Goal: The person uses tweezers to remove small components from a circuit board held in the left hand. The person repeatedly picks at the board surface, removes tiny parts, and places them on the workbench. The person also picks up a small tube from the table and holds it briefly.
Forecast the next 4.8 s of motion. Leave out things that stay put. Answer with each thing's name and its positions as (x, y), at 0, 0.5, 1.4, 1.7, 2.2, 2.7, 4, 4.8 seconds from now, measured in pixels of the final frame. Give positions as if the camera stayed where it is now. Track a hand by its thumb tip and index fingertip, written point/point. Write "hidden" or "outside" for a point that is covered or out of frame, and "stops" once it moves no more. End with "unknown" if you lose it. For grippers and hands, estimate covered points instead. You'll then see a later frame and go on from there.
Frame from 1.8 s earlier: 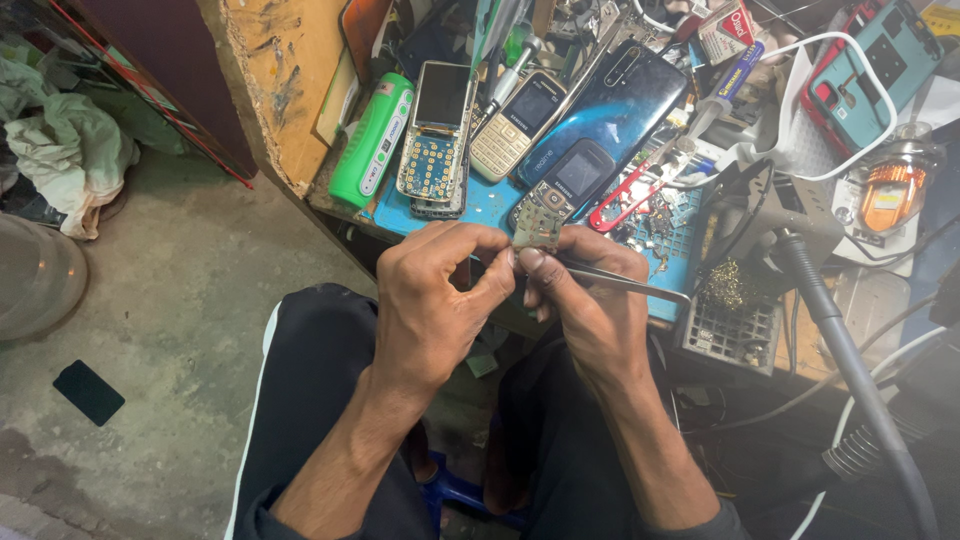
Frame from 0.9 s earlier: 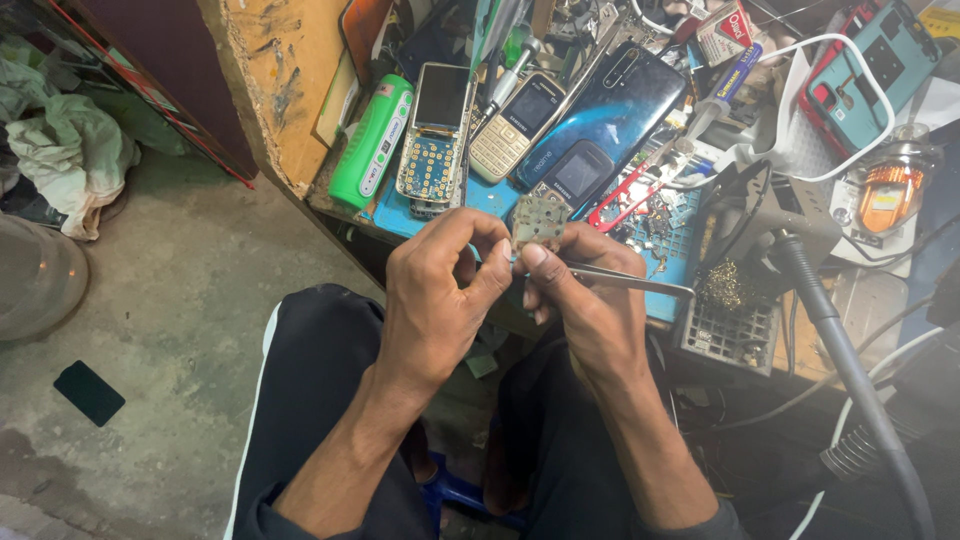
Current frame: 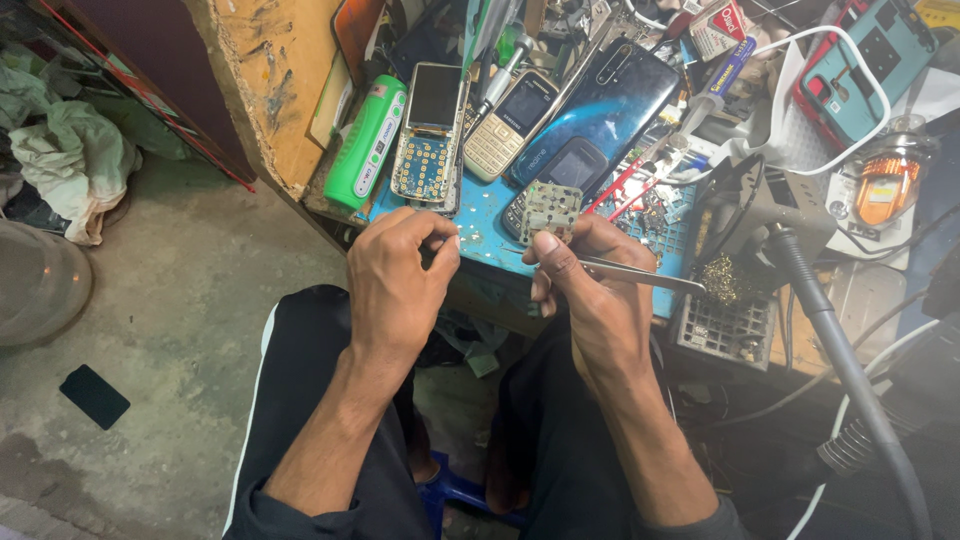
small whitish keypad circuit sheet: (550, 212) (552, 211) (498, 232) (498, 231) (494, 225) (500, 222) (498, 221) (514, 221)
metal tweezers: (615, 270) (616, 270) (595, 270) (596, 271) (600, 275) (599, 277) (600, 273) (597, 283)
left hand: (455, 241)/(448, 232) (456, 231)/(449, 215) (480, 234)/(467, 217) (482, 235)/(480, 221) (509, 258)/(502, 236) (507, 254)/(500, 237) (495, 241)/(474, 219) (515, 257)/(504, 248)
right hand: (544, 238)/(538, 245) (544, 238)/(542, 248) (536, 246)/(518, 249) (533, 247)/(518, 244) (523, 253)/(517, 242) (520, 255)/(514, 247) (530, 248)/(523, 248) (521, 252)/(517, 249)

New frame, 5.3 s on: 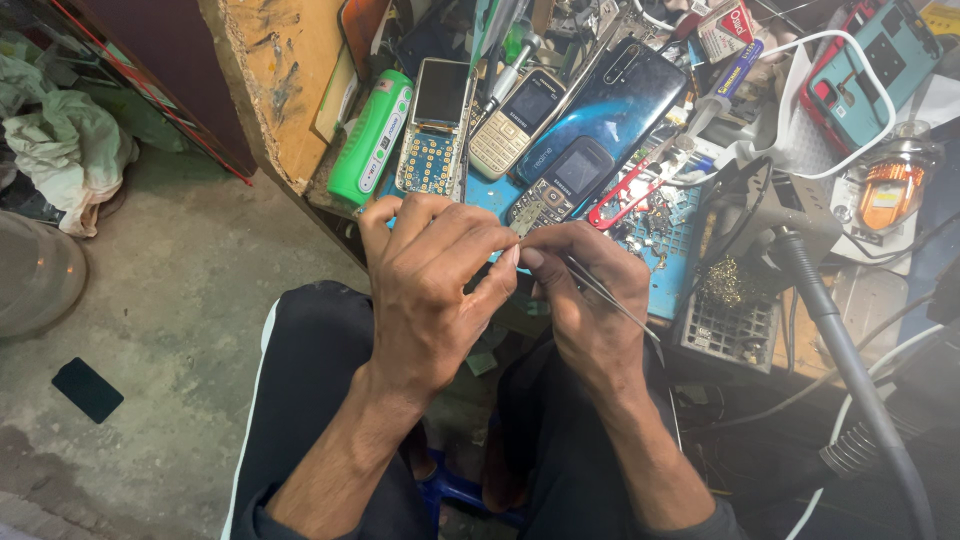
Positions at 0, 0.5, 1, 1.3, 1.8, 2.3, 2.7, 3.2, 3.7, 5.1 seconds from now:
small whitish keypad circuit sheet: (526, 219) (505, 215) (522, 210) (523, 209) (515, 212) (512, 222) (529, 216) (528, 217) (536, 222) (536, 211)
metal tweezers: (603, 293) (603, 283) (625, 277) (624, 276) (621, 271) (604, 270) (613, 273) (609, 274) (608, 275) (620, 273)
left hand: (519, 253)/(515, 240) (510, 241)/(498, 239) (457, 234)/(450, 227) (460, 234)/(450, 231) (483, 212)/(463, 206) (502, 232)/(481, 216) (521, 255)/(515, 238) (521, 254)/(515, 239) (523, 257)/(515, 246) (481, 235)/(473, 227)
right hand: (526, 250)/(524, 247) (532, 244)/(530, 243) (554, 231)/(553, 233) (554, 230)/(552, 232) (552, 238)/(545, 236) (532, 250)/(522, 248) (539, 245)/(532, 248) (533, 251)/(532, 247) (534, 252)/(528, 245) (547, 239)/(542, 238)

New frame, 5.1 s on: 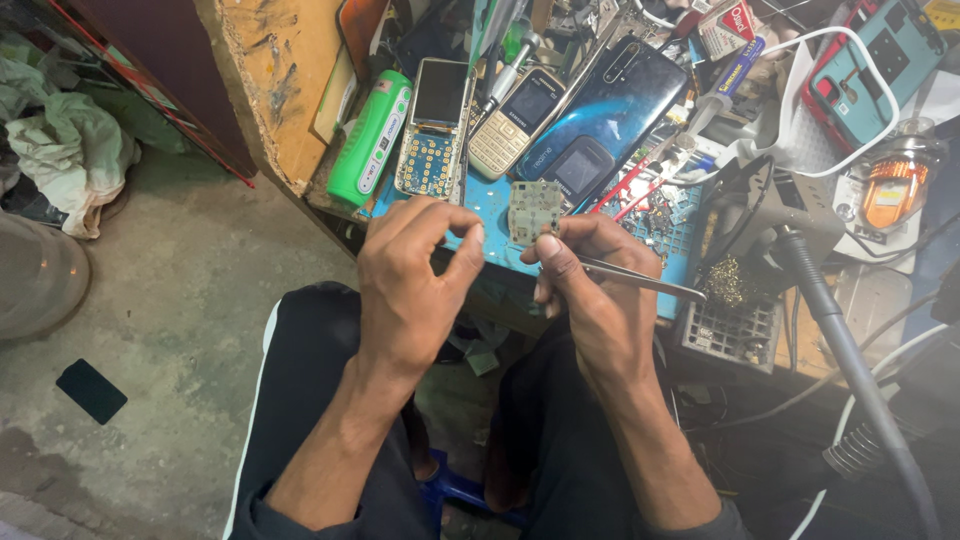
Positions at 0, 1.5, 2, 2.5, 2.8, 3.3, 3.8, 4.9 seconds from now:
small whitish keypad circuit sheet: (535, 212) (504, 217) (509, 214) (495, 200) (501, 204) (516, 210) (528, 202) (545, 195)
metal tweezers: (619, 273) (580, 275) (582, 272) (601, 276) (620, 261) (631, 263) (626, 263) (622, 267)
left hand: (481, 235)/(473, 227) (467, 205)/(460, 203) (505, 219)/(491, 226) (483, 197)/(484, 221) (486, 200)/(486, 227) (504, 212)/(514, 237) (516, 212)/(511, 238) (532, 229)/(524, 218)
right hand: (547, 240)/(542, 238) (519, 242)/(520, 242) (525, 236)/(521, 238) (567, 229)/(529, 228) (602, 215)/(544, 222) (557, 228)/(542, 234) (547, 234)/(533, 237) (542, 230)/(531, 224)

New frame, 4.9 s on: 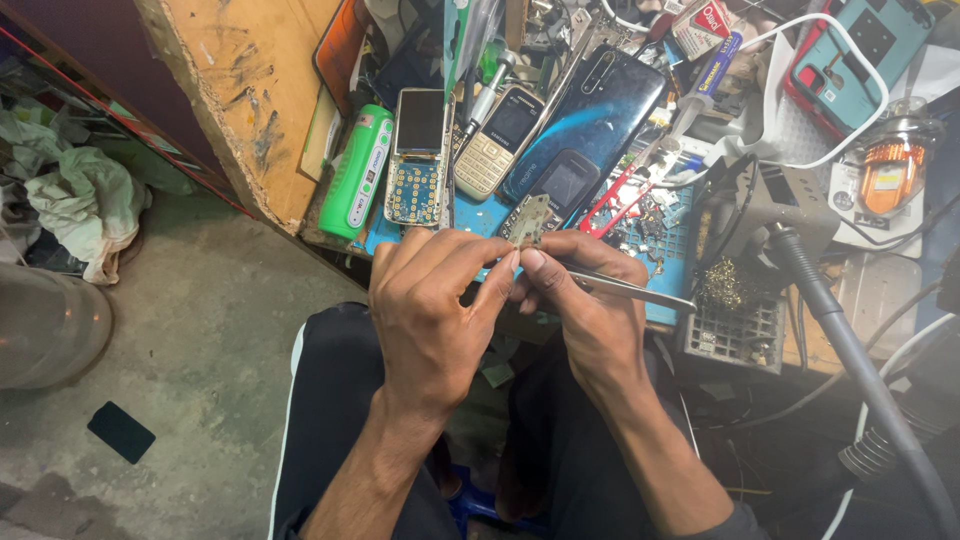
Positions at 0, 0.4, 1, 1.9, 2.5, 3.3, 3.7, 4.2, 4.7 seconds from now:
small whitish keypad circuit sheet: (528, 222) (525, 238) (522, 243) (522, 220) stops
left hand: (518, 258)/(508, 248) (520, 263)/(508, 252) (518, 264)/(503, 261) (486, 250)/(475, 248) (445, 256)/(440, 245) (447, 235)/(436, 231) (615, 417)/(586, 418) (618, 343)/(593, 345) (621, 332)/(599, 332)
right hand: (529, 256)/(518, 250) (524, 262)/(517, 254) (523, 262)/(516, 260) (539, 253)/(528, 254) stops

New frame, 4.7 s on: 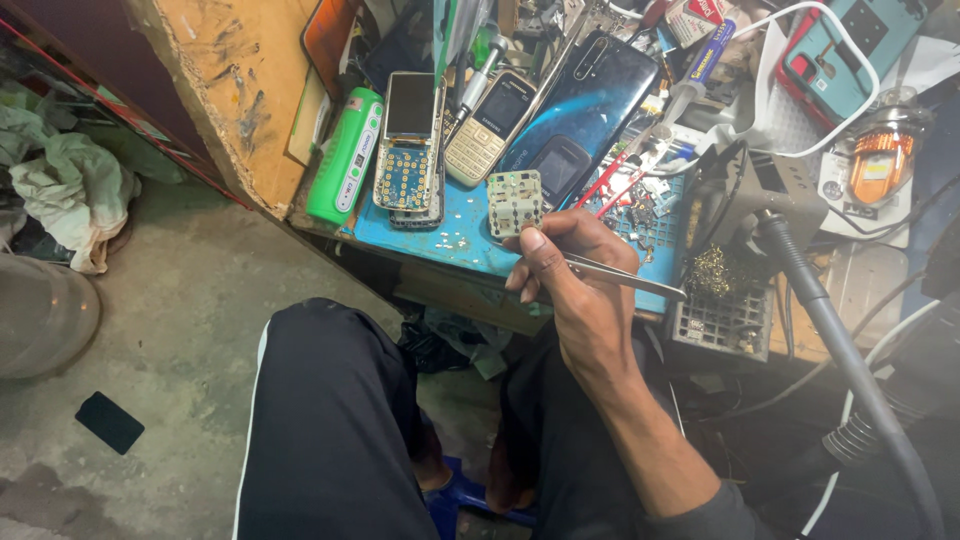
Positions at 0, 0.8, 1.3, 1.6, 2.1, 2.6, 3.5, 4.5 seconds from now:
metal tweezers: (603, 270) (607, 262) (593, 265) (600, 259) (590, 264) (581, 266) (578, 269) (595, 267)
left hand: (606, 318)/(584, 318) (489, 216)/(475, 203) (501, 221)/(489, 212) (496, 234)/(487, 223) (491, 231)/(488, 212) (491, 238)/(485, 233) (481, 236)/(470, 235) (429, 215)/(422, 213)
right hand: (530, 234)/(524, 238) (535, 227)/(526, 232) (517, 234)/(512, 234) (524, 225)/(517, 231) (513, 230)/(506, 228) (504, 235)/(500, 235) (497, 237)/(496, 244) (517, 228)/(510, 237)

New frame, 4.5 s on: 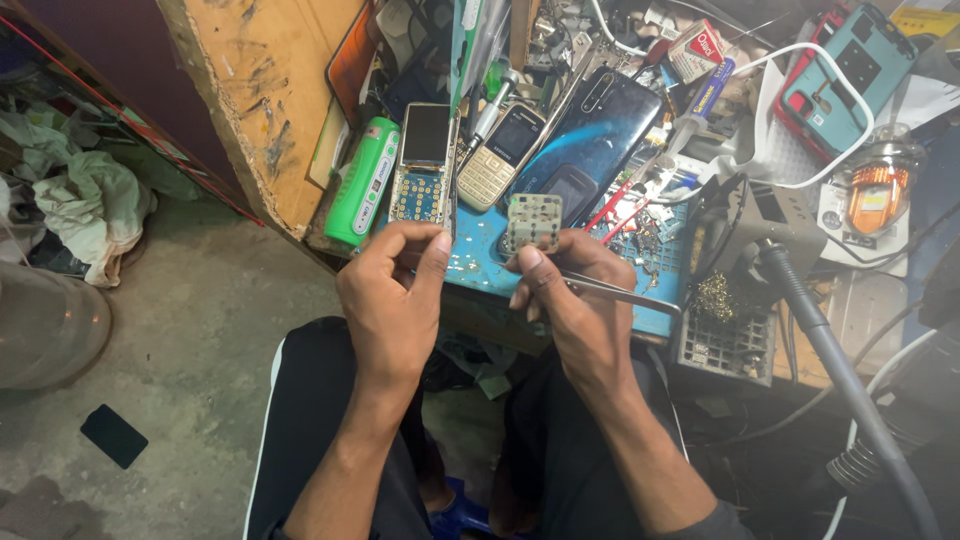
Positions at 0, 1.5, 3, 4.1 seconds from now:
small whitish keypad circuit sheet: (534, 224) (535, 225) (500, 229) (515, 254)
left hand: (445, 237)/(439, 234) (443, 259)/(439, 252) (512, 269)/(492, 249) (516, 271)/(508, 257)

